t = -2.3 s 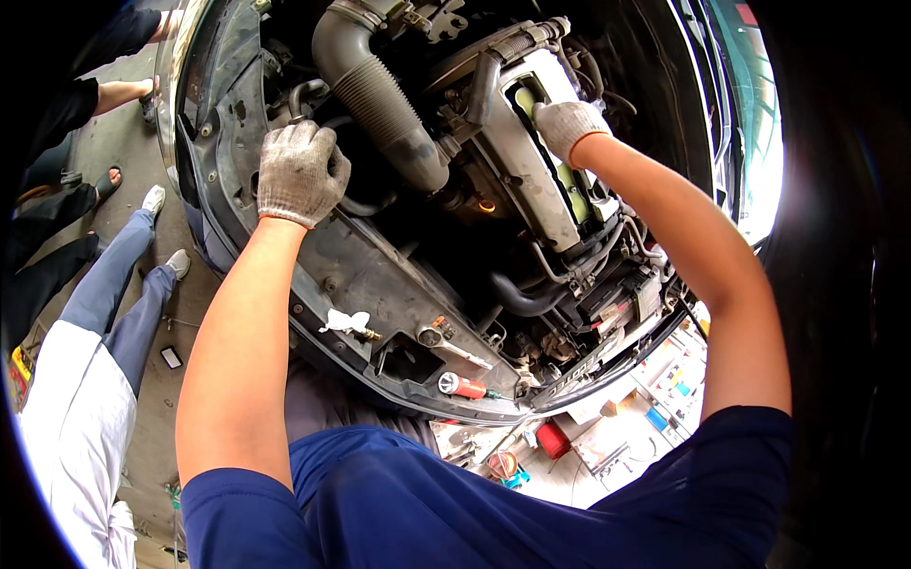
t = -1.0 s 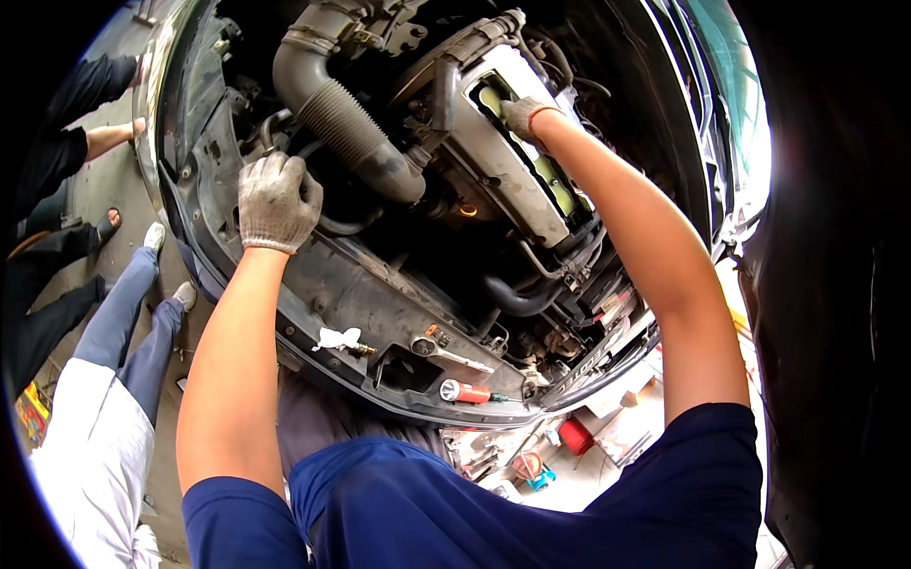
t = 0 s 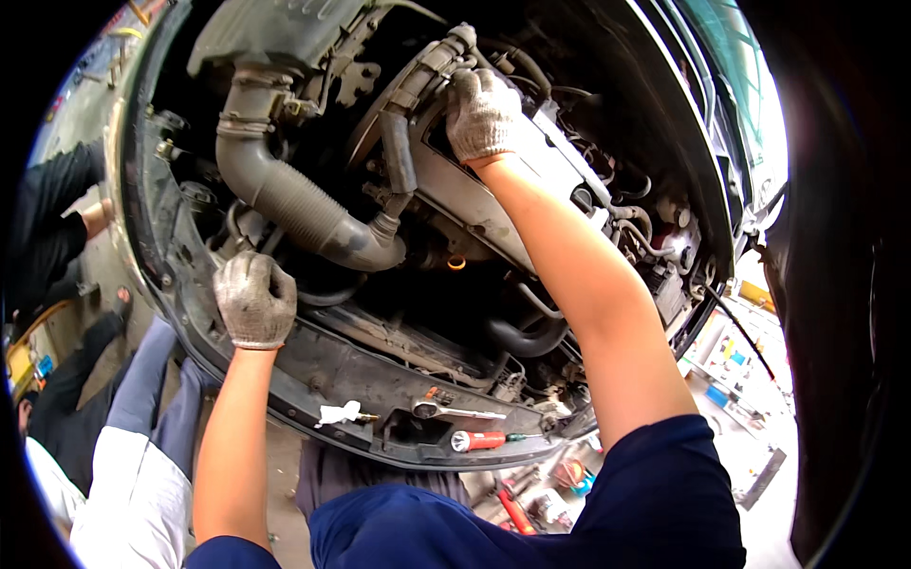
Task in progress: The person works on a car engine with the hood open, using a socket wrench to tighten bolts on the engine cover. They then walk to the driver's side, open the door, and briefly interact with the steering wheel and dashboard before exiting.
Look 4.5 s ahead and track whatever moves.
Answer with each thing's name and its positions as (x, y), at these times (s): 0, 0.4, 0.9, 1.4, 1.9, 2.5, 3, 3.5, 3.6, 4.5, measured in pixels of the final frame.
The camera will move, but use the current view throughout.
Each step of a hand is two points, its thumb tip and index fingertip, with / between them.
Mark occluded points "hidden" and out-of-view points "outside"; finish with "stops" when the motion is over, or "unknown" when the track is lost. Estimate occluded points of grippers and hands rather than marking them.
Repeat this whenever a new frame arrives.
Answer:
right hand: (451, 92)/(455, 77) (563, 193)/(568, 186) (560, 214)/(560, 202) (556, 209)/(557, 200) (553, 213)/(568, 202) (550, 215)/(568, 198) (557, 207)/(577, 200) stops

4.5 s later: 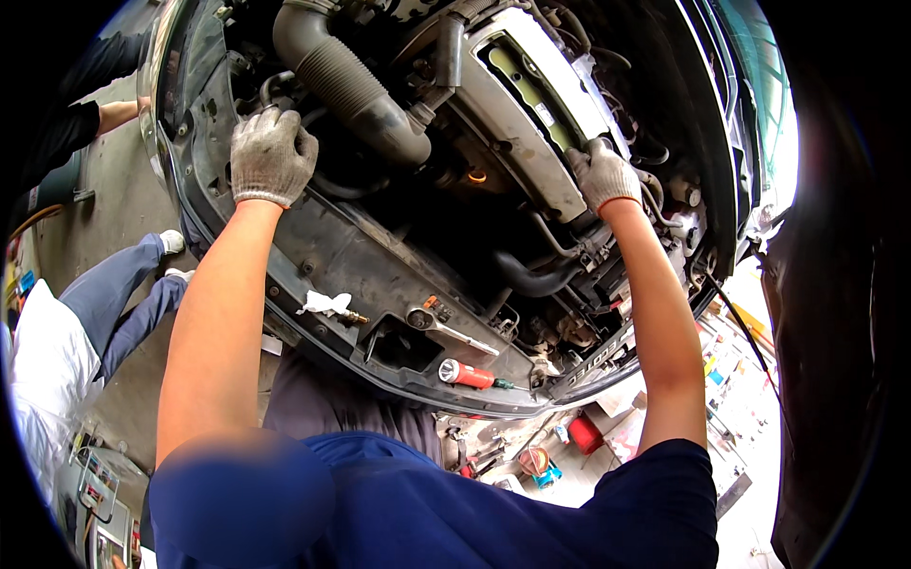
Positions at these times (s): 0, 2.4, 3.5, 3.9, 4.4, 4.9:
left hand: (300, 130)/(293, 122) (322, 140)/(308, 135) (317, 127)/(310, 121) (310, 133)/(303, 128) (305, 135)/(298, 129) (304, 138)/(296, 132)

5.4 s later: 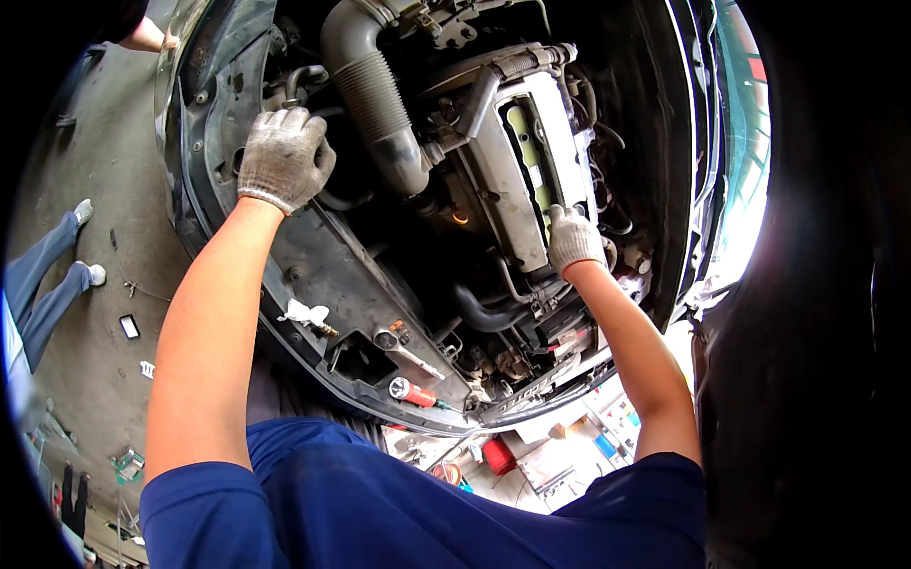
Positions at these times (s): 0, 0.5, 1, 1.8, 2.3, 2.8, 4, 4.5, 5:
small socket bit: (329, 330) (329, 330) (329, 330) (329, 330) (329, 330) (329, 330) (309, 361) (187, 404) (206, 440)
left hand: (319, 142)/(315, 132) (324, 138)/(319, 129) (333, 138)/(326, 130) (339, 139)/(334, 130) (331, 138)/(324, 130) (310, 140)/(302, 133) (301, 339)/(295, 326) (190, 397)/(187, 393) (178, 422)/(173, 412)
right hand: (555, 223)/(560, 218) (554, 231)/(559, 228) (561, 237)/(566, 230) (553, 239)/(550, 246) (553, 217)/(562, 221) (533, 201)/(545, 209) (420, 436)/(412, 434) (363, 444)/(365, 446) (330, 459)/(334, 456)

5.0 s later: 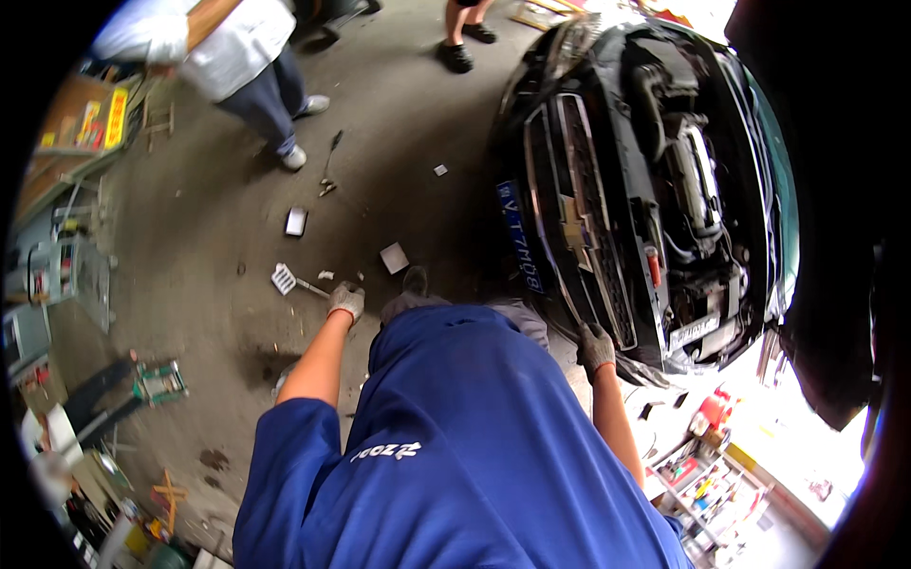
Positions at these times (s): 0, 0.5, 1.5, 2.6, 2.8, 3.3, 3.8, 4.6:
silver ratchet wrench: (656, 231) (656, 231) (660, 220) (646, 222) (650, 251) (688, 225) (717, 186) (714, 162)
small socket bit: (456, 265) (565, 257) (600, 197) hidden hidden hidden hidden hidden
left hand: (358, 289)/(354, 282) (554, 228)/(555, 241) (586, 181)/(584, 177) (611, 191)/(602, 208) (571, 231)/(577, 240) (639, 214)/(633, 216) (675, 152)/(669, 151) (623, 83)/(624, 78)
right hand: (580, 321)/(576, 329) (588, 262)/(582, 247) (653, 214)/(643, 213) (644, 209)/(634, 204) (609, 231)/(616, 224) (663, 206)/(664, 202) (703, 173)/(705, 178) (696, 169)/(695, 164)

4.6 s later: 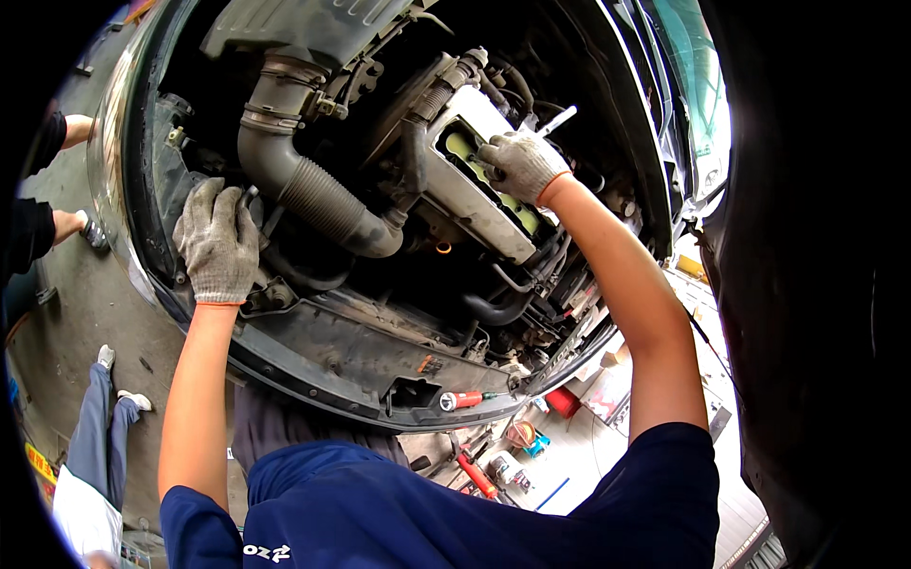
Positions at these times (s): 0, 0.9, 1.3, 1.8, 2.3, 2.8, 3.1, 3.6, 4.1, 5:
silver ratchet wrench: (532, 139) (494, 230) (507, 174) (520, 178) (515, 172) (520, 178) (531, 161) (496, 219) (486, 224) (518, 170)
right hand: (494, 177)/(490, 158) (471, 179)/(472, 174) (482, 175)/(479, 166) (486, 175)/(485, 167) (476, 169)/(473, 167) (483, 177)/(480, 169) (478, 170)/(476, 165) (477, 179)/(470, 176) (474, 179)/(473, 174) (475, 162)/(473, 159)

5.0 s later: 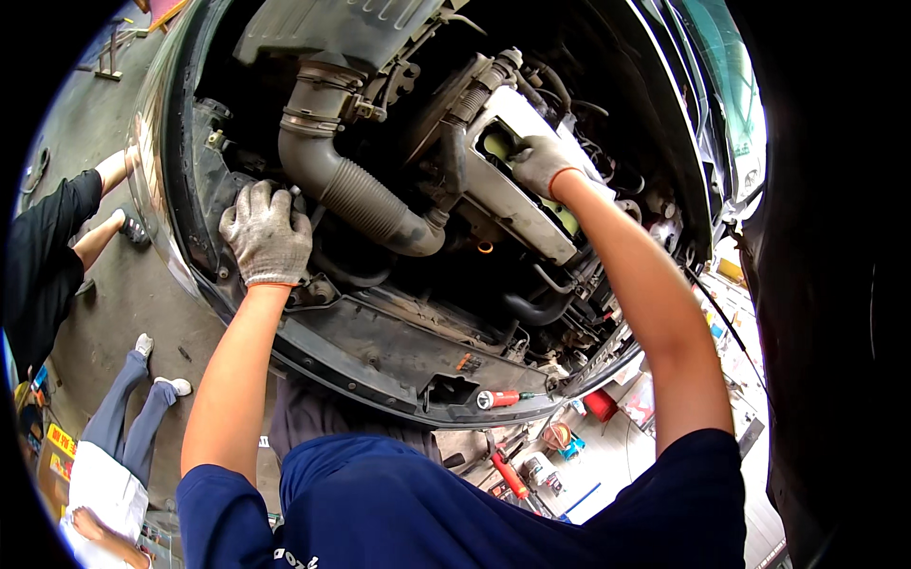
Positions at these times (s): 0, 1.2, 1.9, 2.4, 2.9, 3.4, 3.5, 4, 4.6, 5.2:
silver ratchet wrench: (561, 172) (527, 227) (546, 173) (566, 183) (535, 194) (526, 210) hidden hidden hidden (581, 236)
left hand: (299, 209)/(286, 197) (305, 204)/(292, 195) (325, 198)/(320, 183) (539, 149)/(537, 135) (543, 161)/(548, 168) (548, 167)/(545, 171) (541, 158)/(541, 157) (536, 158)/(545, 161) (549, 163)/(549, 154) (552, 214)/(564, 198)
right hand: (518, 164)/(517, 160) (512, 186)/(515, 182) (510, 176)/(515, 159) (528, 171)/(518, 157) (524, 176)/(514, 178) (522, 177)/(516, 167) (520, 178)/(512, 165) (521, 173)/(512, 175) (523, 176)/(515, 170) (574, 231)/(574, 218)

